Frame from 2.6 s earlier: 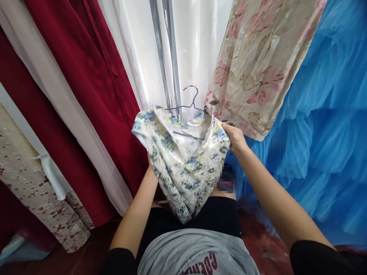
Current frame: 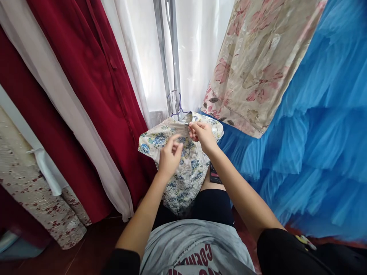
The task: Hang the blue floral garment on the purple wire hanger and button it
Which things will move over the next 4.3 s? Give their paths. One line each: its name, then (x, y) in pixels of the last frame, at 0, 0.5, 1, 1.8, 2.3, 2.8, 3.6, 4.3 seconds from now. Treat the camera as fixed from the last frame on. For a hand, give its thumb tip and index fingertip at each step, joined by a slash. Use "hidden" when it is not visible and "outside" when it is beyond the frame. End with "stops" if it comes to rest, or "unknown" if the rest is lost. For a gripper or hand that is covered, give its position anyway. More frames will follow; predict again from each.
blue floral garment: (182, 160) (184, 161) (190, 164) (213, 187) (182, 181) (171, 169) (169, 168) (168, 170)
purple wire hanger: (180, 119) (180, 119) (180, 119) (180, 119) (180, 119) (180, 119) (184, 125) (182, 128)
left hand: (183, 147)/(183, 140) (144, 118)/(147, 121) (157, 158)/(158, 160) (206, 166)/(205, 175) (156, 164)/(153, 164) (137, 141)/(141, 142) (138, 130)/(141, 130) (131, 138)/(136, 137)
right hand: (188, 123)/(190, 130) (179, 143)/(182, 149) (201, 157)/(199, 163) (208, 178)/(213, 181) (198, 150)/(195, 145) (191, 139)/(195, 144) (188, 144)/(192, 149) (189, 144)/(192, 150)

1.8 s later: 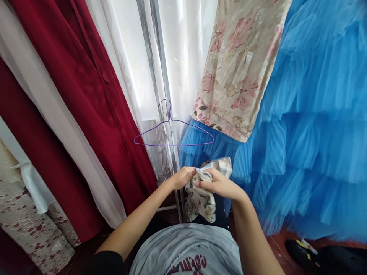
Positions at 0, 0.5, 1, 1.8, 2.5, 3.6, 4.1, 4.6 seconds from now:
blue floral garment: (204, 192) (175, 188) (164, 176) (161, 175) (161, 177) (178, 171) (176, 168) (171, 170)
purple wire hanger: (173, 132) (173, 132) (173, 132) (172, 133) (169, 136) (171, 130) (166, 126) (162, 133)
left hand: (196, 171)/(197, 180) (148, 172)/(146, 173) (130, 150)/(134, 151) (130, 139)/(133, 139) (123, 147)/(129, 146) (148, 136)/(153, 136) (141, 130)/(141, 131) (139, 138)/(134, 145)
right hand: (197, 183)/(203, 186) (189, 156)/(186, 151) (183, 146)/(187, 150) (180, 151)/(183, 156) (181, 151)/(184, 156) (205, 142)/(207, 140) (198, 128)/(197, 131) (203, 129)/(199, 136)

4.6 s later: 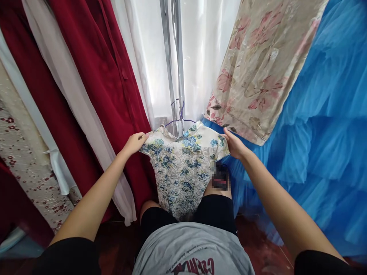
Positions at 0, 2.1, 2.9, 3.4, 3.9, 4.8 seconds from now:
blue floral garment: (182, 167) (175, 169) (179, 164) (183, 159) (181, 167) (180, 167)
left hand: (153, 134)/(147, 141) (161, 178)/(170, 172) (188, 179)/(186, 175) (194, 185)/(196, 186) (182, 130)/(184, 132) unknown
right hand: (218, 128)/(212, 135) (191, 177)/(192, 181) (186, 176)/(188, 182) (181, 126)/(181, 131) (184, 132)/(186, 136) (184, 164)/(186, 169)

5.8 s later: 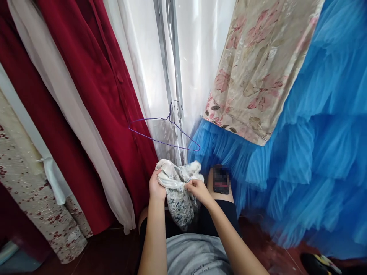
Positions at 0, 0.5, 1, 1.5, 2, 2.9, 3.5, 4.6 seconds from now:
blue floral garment: (179, 192) (187, 195) (193, 207) (205, 196) (189, 176) (181, 166) (178, 173) (179, 178)
purple wire hanger: (166, 132) (166, 132) (166, 132) (166, 132) (166, 132) (166, 132) (166, 132) (184, 135)
right hand: (185, 186)/(187, 186) (189, 177)/(183, 175) (192, 189)/(200, 197) (214, 165)/(219, 170) (196, 129)/(197, 130) (194, 129)/(195, 130) (206, 135)/(206, 139) (220, 139)/(219, 143)

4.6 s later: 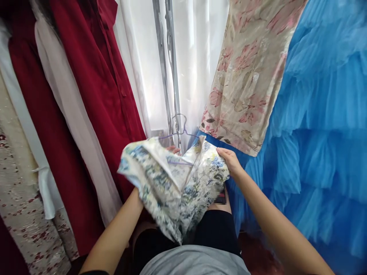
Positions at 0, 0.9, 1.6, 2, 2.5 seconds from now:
blue floral garment: (177, 187) (181, 181) (184, 175) (183, 176) (180, 174)
left hand: (165, 146)/(172, 148) (164, 190)/(163, 186) (179, 201)/(175, 195) (190, 201)/(192, 204) (196, 202)/(200, 204)
right hand: (216, 149)/(215, 153) (202, 184)/(202, 186) (188, 194)/(191, 202) (194, 176)/(195, 180) (189, 139)/(191, 141)

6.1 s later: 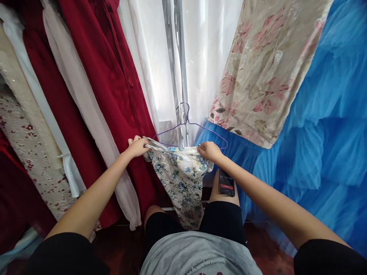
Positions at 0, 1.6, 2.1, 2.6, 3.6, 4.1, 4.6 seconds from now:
blue floral garment: (181, 177) (188, 176) (194, 168) (186, 169) hidden hidden (175, 173)
purple wire hanger: (189, 135) (189, 132) (186, 129) (186, 129) hidden hidden (180, 135)
right hand: (198, 148)/(202, 152) (217, 147)/(220, 131) (217, 129)/(213, 134) unknown

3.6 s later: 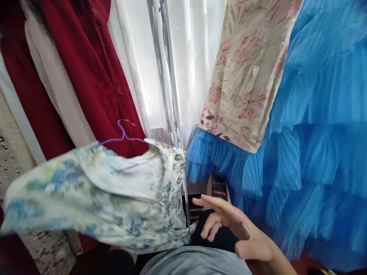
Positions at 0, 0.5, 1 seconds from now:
right hand: (245, 255)/(204, 197) (224, 239)/(203, 224) (193, 202)/(189, 205)

